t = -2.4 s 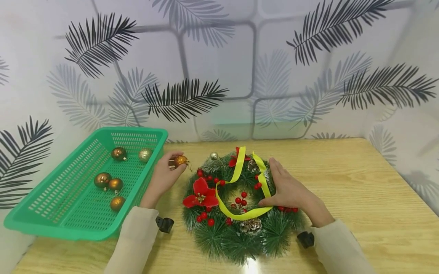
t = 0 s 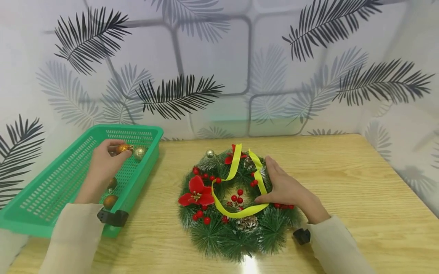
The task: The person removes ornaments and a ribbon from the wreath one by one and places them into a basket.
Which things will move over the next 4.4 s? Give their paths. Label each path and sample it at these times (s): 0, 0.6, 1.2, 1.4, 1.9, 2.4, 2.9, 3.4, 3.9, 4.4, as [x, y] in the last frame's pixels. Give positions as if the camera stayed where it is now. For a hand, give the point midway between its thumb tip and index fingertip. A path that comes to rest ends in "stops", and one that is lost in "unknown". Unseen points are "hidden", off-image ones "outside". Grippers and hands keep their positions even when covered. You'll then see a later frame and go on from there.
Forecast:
orange ball ornament: [123, 148] [108, 145] [113, 150] [113, 153] [122, 161] [131, 168] stops
left hand: [138, 145] [122, 141] [127, 148] [128, 150] [128, 152] [133, 147] [136, 139] [161, 133] [187, 138] [188, 146]

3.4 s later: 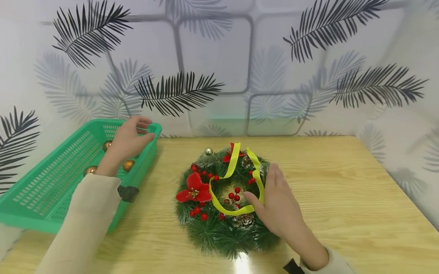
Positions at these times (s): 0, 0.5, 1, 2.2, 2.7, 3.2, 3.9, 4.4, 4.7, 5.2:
small shiny gold ball ornament: [209, 152] [209, 152] [209, 152] [191, 157] [190, 157] [187, 154] [187, 151] [188, 150] [188, 150] [181, 145]
left hand: [160, 129] [185, 135] [186, 143] [195, 154] [196, 155] [193, 152] [193, 149] [194, 148] [194, 148] [188, 144]
right hand: [256, 174] [251, 177] [244, 178] unknown

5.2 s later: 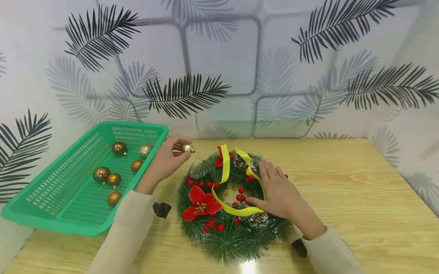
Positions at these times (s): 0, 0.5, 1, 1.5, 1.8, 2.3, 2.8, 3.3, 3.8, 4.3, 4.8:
small shiny gold ball ornament: [187, 148] [183, 143] [165, 139] [147, 134] [141, 130] [125, 134] [121, 145] [126, 151] [128, 154] hidden hidden
left hand: [194, 146] [190, 142] [174, 138] [158, 133] [152, 130] [137, 133] [134, 143] [139, 148] stops

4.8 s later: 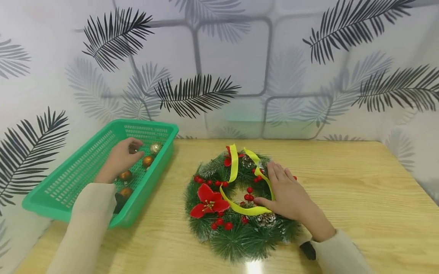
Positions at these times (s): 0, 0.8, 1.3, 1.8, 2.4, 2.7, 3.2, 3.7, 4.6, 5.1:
left hand: [152, 147] [158, 138] [169, 132] [195, 136] [223, 149] [228, 159] [235, 163] [235, 154] [241, 146] [243, 149]

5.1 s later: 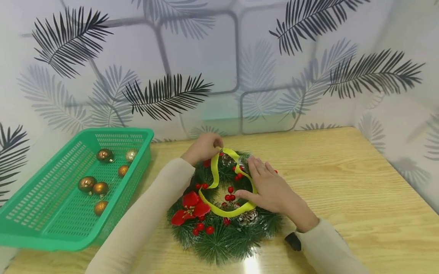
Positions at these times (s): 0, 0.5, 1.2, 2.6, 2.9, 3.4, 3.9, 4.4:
yellow ribbon: [228, 215] [228, 214] [228, 215] [207, 167] [193, 157] [156, 144] [123, 144] [95, 159]
left hand: [222, 146] [229, 148] [229, 151] [183, 114] [162, 108] [123, 112] [88, 129] [56, 144]

